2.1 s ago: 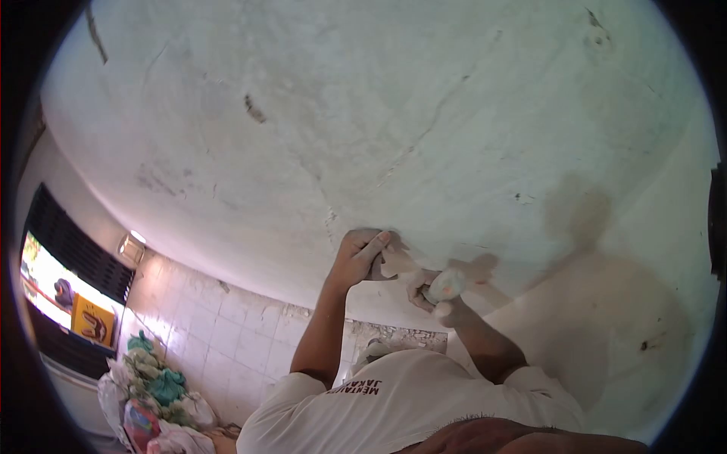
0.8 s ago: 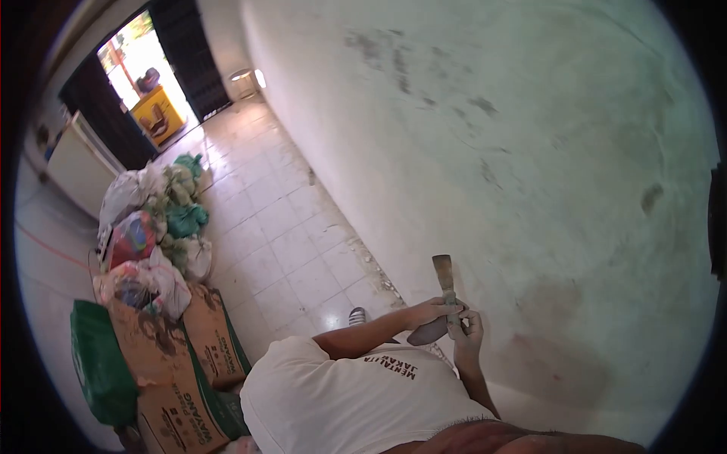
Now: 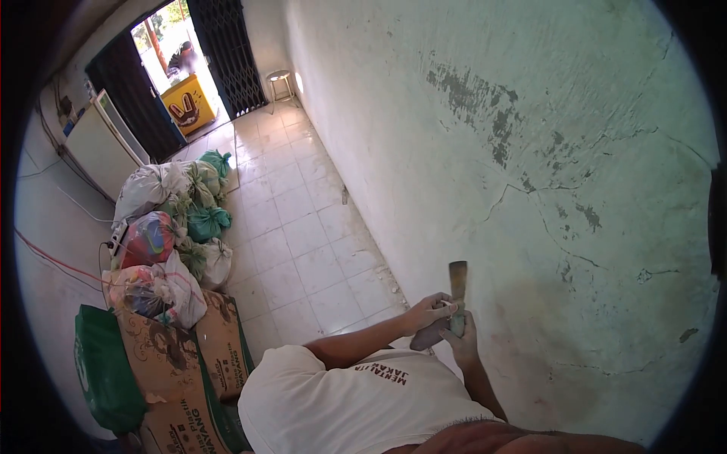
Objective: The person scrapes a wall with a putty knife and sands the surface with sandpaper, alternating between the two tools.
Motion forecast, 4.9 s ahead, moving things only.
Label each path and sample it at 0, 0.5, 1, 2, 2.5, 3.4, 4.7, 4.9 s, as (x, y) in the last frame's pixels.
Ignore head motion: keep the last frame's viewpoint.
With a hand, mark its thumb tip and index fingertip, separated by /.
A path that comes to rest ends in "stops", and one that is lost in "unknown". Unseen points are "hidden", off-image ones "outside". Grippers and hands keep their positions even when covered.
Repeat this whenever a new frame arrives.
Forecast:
putty knife: (458, 299) (536, 332) (597, 397) (578, 389) (527, 356) (478, 416) (518, 414) (526, 410)
piece of sandpaper: (428, 335) (461, 242) (558, 220) (600, 181) outside (499, 340) (502, 372) (500, 374)
left hand: (454, 307)/(455, 306) (466, 244)/(460, 225) (575, 256)/(565, 203) (567, 224)/(614, 191) unknown
right hand: (442, 331)/(454, 314) (515, 341)/(530, 335) (584, 375)/(594, 382) (557, 378)/(570, 383) (494, 364)/(515, 360) (483, 413)/(480, 411) (526, 408)/(518, 409) (531, 405)/(523, 407)

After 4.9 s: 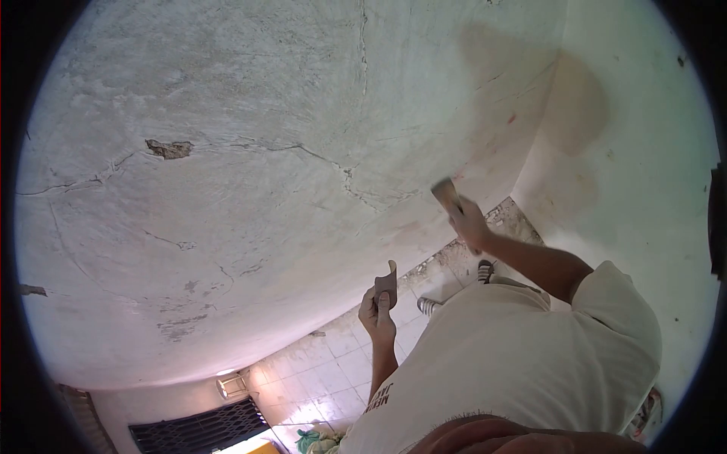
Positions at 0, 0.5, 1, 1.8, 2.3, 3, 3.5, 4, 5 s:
putty knife: (457, 213) (456, 212) (461, 228) (456, 255) (452, 202) (440, 235) (440, 261) (463, 245) (467, 251)
piece of sandpaper: (386, 287) (383, 289) (377, 281) (378, 283) (418, 256) (462, 272) (436, 288) (414, 300) (373, 326)
left hand: (383, 292)/(382, 285) (379, 294)/(380, 285) (372, 284)/(376, 278) (371, 283)/(376, 278) (411, 256)/(415, 249) (458, 255)/(457, 248) (456, 266)/(457, 255) (413, 288)/(409, 272) (366, 315)/(366, 304)
right hand: (448, 209)/(453, 219) (447, 202)/(451, 212) (452, 215)/(458, 229) (451, 253)/(452, 264) (448, 210)/(453, 222) (442, 241)/(449, 241) (445, 272)/(443, 260) (456, 238)/(456, 244) (457, 231)/(461, 241)

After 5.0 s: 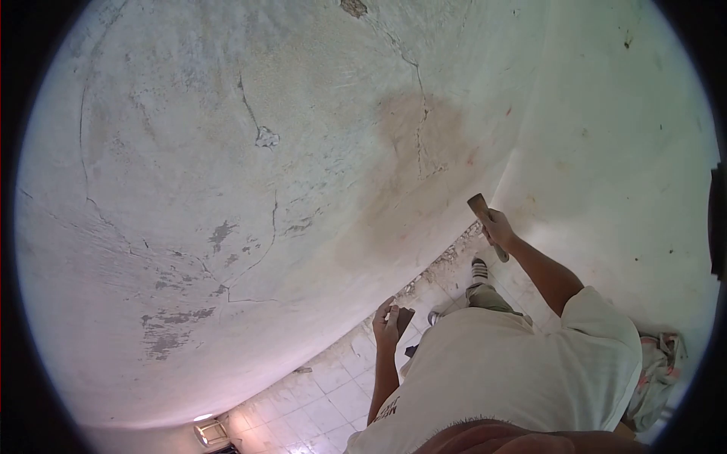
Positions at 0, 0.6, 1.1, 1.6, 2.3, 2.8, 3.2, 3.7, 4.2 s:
putty knife: (487, 225) (477, 178) (481, 179) (492, 195) (484, 193) (484, 194) (490, 201) (492, 220) (489, 219)
piece of sandpaper: (403, 319) (425, 288) (452, 258) (464, 242) (469, 246) (481, 267) (469, 322) (483, 363) (488, 349)
left hand: (395, 307)/(392, 298) (417, 274)/(414, 267) (443, 245)/(440, 240) (455, 230)/(452, 225) (457, 236)/(453, 231) (470, 258)/(466, 253) (459, 315)/(456, 309) (465, 357)/(474, 364) (476, 340)/(486, 344)
right hand: (477, 206)/(480, 217) (471, 171)/(474, 183) (476, 177)/(481, 186) (486, 192)/(490, 197) (480, 190)/(484, 195) (473, 186)/(477, 193) (478, 185)/(479, 191) (478, 203)/(479, 209) (473, 197)/(478, 206)

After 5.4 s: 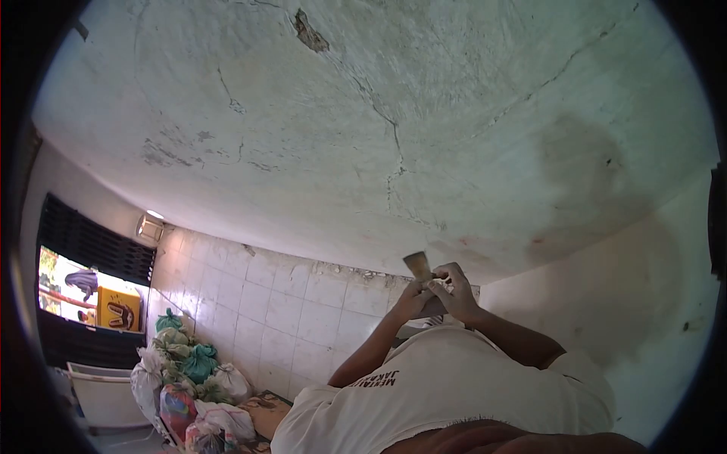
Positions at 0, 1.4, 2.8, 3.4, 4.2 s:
putty knife: (426, 281) (425, 285) (433, 246) (353, 333) (329, 331)
piece of sandpaper: (433, 305) (490, 307) (466, 322) (391, 313) (335, 307)
left hand: (434, 288)/(437, 283) (432, 261)/(431, 281) (441, 245)/(433, 258) (359, 314)/(365, 331) (325, 307)/(334, 313)
right hand: (431, 285)/(437, 278) (489, 305)/(496, 294) (465, 324)/(468, 315) (391, 313)/(392, 306) (336, 329)/(354, 307)

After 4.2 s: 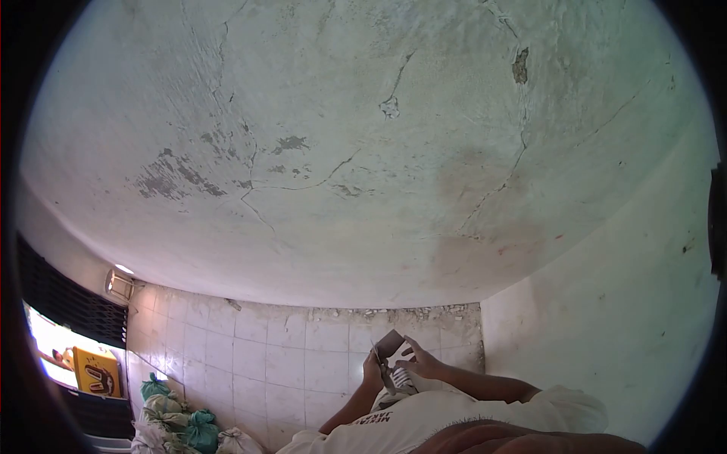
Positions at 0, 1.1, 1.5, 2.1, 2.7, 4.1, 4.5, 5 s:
putty knife: (384, 370) (475, 297) (464, 293) (412, 274) (373, 276) (468, 311) (477, 317) (486, 332)
piece of sandpaper: (390, 343) (362, 319) (397, 293) (406, 297) (369, 313) (362, 339) (401, 365) (453, 395)
left hand: (374, 347)/(385, 350) (353, 327)/(361, 328) (384, 298)/(387, 296) (398, 295)/(396, 291) (353, 289)/(364, 296) (355, 317)/(356, 325) (390, 343)/(396, 349) (465, 371)/(462, 363)
right hand: (399, 364)/(407, 338) (471, 300)/(468, 306) (462, 298)/(462, 300) (406, 279)/(400, 279) (372, 276)/(370, 280) (473, 291)/(468, 300) (479, 295)/(475, 302) (486, 321)/(480, 327)

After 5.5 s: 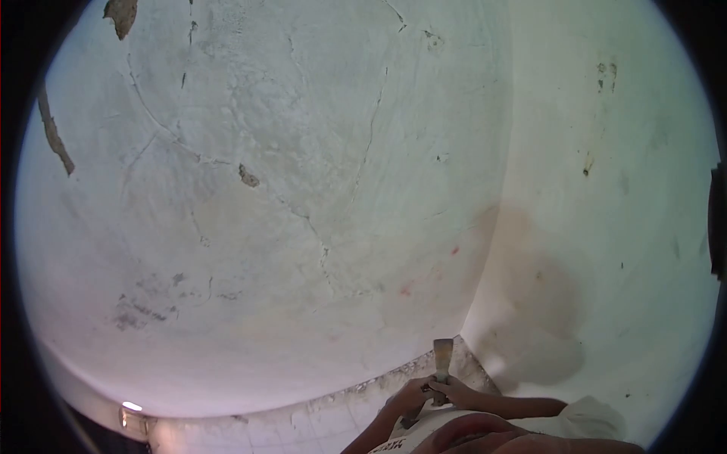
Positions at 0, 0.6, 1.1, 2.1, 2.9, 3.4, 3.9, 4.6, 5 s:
putty knife: (442, 369) (431, 275) (338, 193) (352, 132) (425, 298) (456, 335) (486, 279) (511, 183) (517, 163)
piece of sandpaper: (410, 414) (336, 352) (325, 348) (332, 333) (336, 370) (351, 371) (389, 358) hidden hidden
left hand: (437, 392)/(436, 386) (355, 334)/(358, 328) (350, 335)/(358, 329) (358, 318)/(370, 312) (362, 360)/(374, 358) (370, 351)/(379, 350) (406, 334)/(413, 333) (468, 319)/(473, 320) (473, 315)/(478, 316)
right hand: (431, 382)/(427, 383) (458, 286)/(467, 268) (314, 230)/(346, 235) (394, 75)/(387, 95) (445, 306)/(454, 297) (452, 340)/(453, 335) (488, 280)/(482, 283) (510, 190)/(509, 178) (515, 171)/(516, 158)

